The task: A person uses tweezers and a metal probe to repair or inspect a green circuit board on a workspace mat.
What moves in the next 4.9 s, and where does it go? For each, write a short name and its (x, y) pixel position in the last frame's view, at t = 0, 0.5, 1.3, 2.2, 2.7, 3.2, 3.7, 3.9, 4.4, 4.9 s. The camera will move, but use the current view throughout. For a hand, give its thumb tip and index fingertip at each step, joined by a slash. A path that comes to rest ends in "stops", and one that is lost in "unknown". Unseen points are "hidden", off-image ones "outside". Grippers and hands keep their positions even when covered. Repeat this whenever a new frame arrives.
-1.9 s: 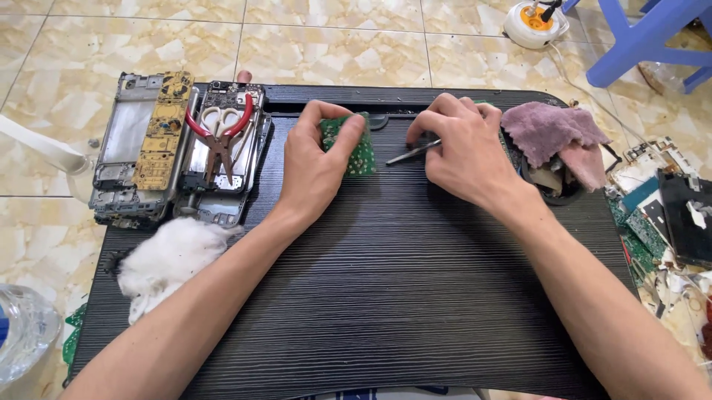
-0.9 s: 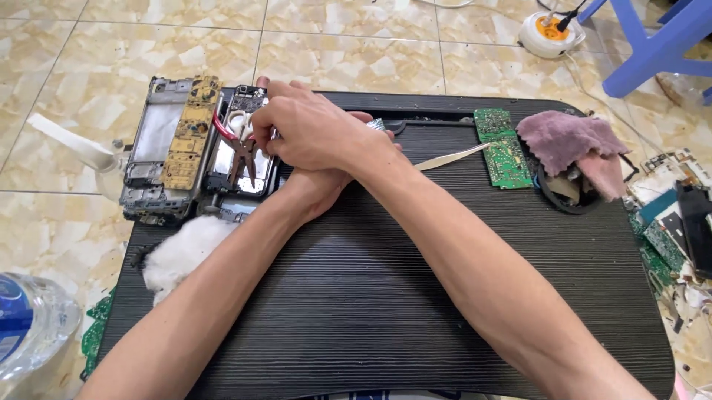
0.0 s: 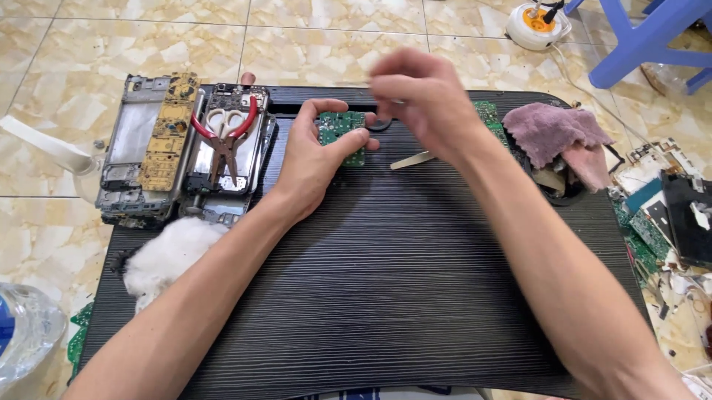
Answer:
small green circuit board: (343, 136) (349, 137) (348, 137) (352, 141) (352, 143) (349, 144) (352, 139) (349, 140) (344, 142) (342, 150)
long metal nail probe: hidden (399, 97) (394, 102) (390, 104) (390, 107) (389, 111) (393, 106) (386, 106) (380, 107) (371, 123)
left hand: (365, 132)/(345, 110) (372, 141)/(358, 107) (371, 140)/(360, 111) (380, 149)/(374, 114) (380, 150)/(375, 116) (365, 152)/(363, 113) (377, 134)/(374, 125) (373, 138)/(368, 126) (376, 139)/(367, 123) (370, 137)/(370, 127)
right hand: (369, 91)/(373, 81) (401, 94)/(390, 90) (391, 96)/(382, 94) (388, 99)/(372, 86) (387, 103)/(376, 104) (387, 106)/(375, 106) (390, 101)/(381, 104) (384, 104)/(374, 104) (375, 103)/(365, 103) (354, 89)/(361, 59)

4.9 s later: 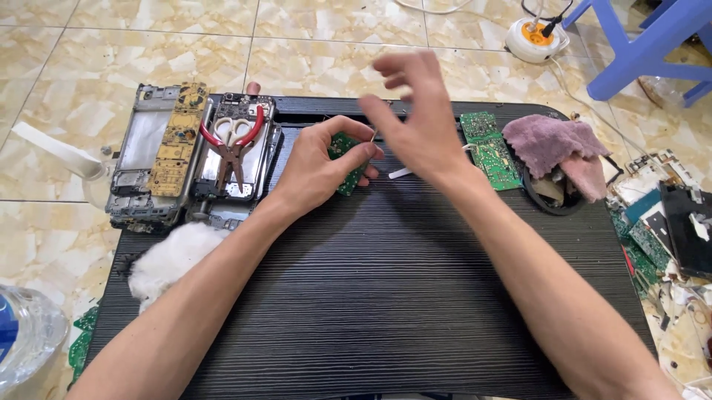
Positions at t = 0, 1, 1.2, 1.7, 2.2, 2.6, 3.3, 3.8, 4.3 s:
small green circuit board: (347, 158) (353, 180) (352, 179) (351, 182) (344, 152) (344, 152) (343, 149) stops
long metal nail probe: (375, 132) (393, 109) (396, 106) (392, 112) (379, 115) (378, 117) (378, 111) (370, 105) (375, 105)
red-handled pliers: (230, 154) (247, 107) (273, 142) (278, 146) (402, 79) (400, 95) (399, 89) (409, 77) (410, 70)
left hand: (374, 145)/(375, 136) (306, 181)/(311, 177) (350, 156)/(356, 152) (358, 153)/(370, 152) (375, 140)/(370, 136) (372, 142)/(373, 132) (374, 137)/(371, 131) (370, 130)/(367, 123) (373, 130)/(369, 124)
right hand: (360, 100)/(367, 72) (259, 112)/(267, 103) (278, 134)/(302, 132) (271, 147)/(300, 138) (405, 78)/(395, 77) (416, 94)/(401, 87) (411, 91)/(393, 80) (418, 85)/(408, 60) (420, 83)/(408, 55)

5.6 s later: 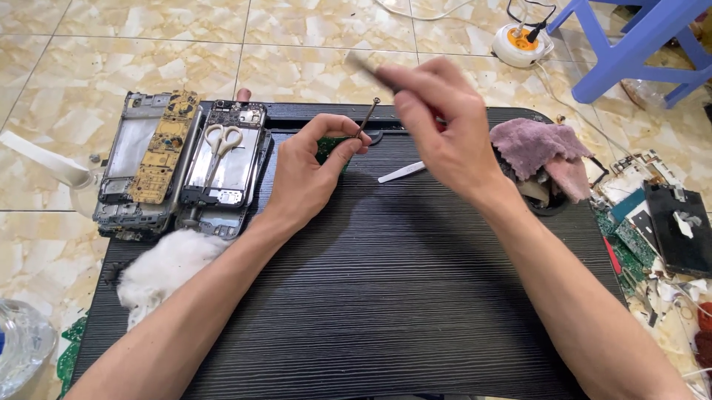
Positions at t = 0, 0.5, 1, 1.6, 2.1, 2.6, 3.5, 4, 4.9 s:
long metal nail probe: (367, 118) (369, 119) (367, 117) (369, 119) (366, 121) (361, 117) (364, 118) (359, 117) (314, 99)
red-handled pliers: (385, 80) (377, 96) (378, 93) (424, 52) (421, 50) (394, 51) (391, 65) (378, 72) (359, 84)
left hand: (360, 139)/(359, 134) (362, 140)/(359, 135) (360, 141)/(361, 135) (360, 141)/(359, 136) (359, 142)/(356, 135) (356, 139)/(353, 132) (358, 141)/(355, 133) (355, 140)/(352, 132) (324, 121)/(314, 110)
right hand: (402, 91)/(385, 63) (402, 101)/(390, 67) (398, 105)/(381, 72) (430, 73)/(424, 32) (428, 76)/(421, 34) (392, 102)/(378, 67) (392, 93)/(374, 63) (390, 100)/(373, 72) (360, 92)/(347, 67)

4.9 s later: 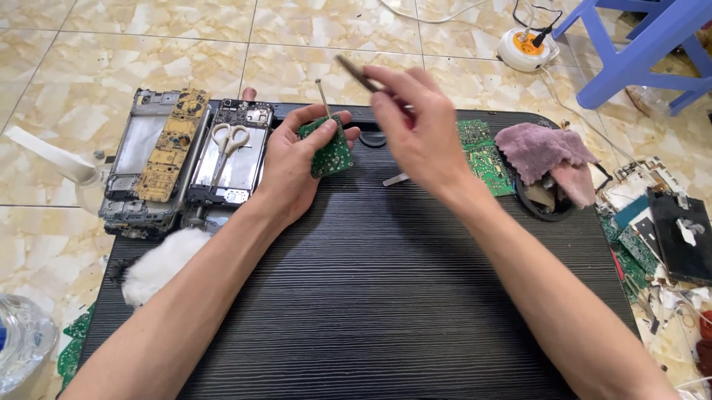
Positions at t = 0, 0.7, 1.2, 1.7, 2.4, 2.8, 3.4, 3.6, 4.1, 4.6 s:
small green circuit board: (327, 148) (334, 149) (333, 159) (345, 170) (348, 162) (350, 164) (345, 151) (336, 152) (337, 153) (338, 146)
silver tweezers: (398, 179) (398, 179) (398, 179) (398, 179) (398, 179) (398, 179) (398, 179) (398, 179) (419, 171) (401, 132)
long metal nail probe: (324, 100) (329, 106) (343, 113) (358, 122) (381, 123) (386, 123) (385, 107) (383, 124) (394, 153) (394, 153)
red-handled pliers: (370, 86) (203, 189) (214, 180) stops
left hand: (333, 122)/(323, 110) (338, 126)/(338, 117) (337, 126)/(342, 119) (365, 146)/(369, 134) (352, 141)/(361, 124) (354, 142)/(365, 131) (339, 129)/(346, 116) (331, 128)/(338, 116) (332, 130)/(339, 117) (347, 149)/(341, 116)
right hand: (372, 94)/(359, 69) (237, 154)/(199, 164) (320, 91)/(315, 81) (351, 130)/(350, 123) (374, 112)/(363, 134) (381, 107)/(371, 138) (372, 107)/(368, 121) (385, 131)/(383, 132) (421, 176)/(407, 161) (414, 141)/(400, 130)

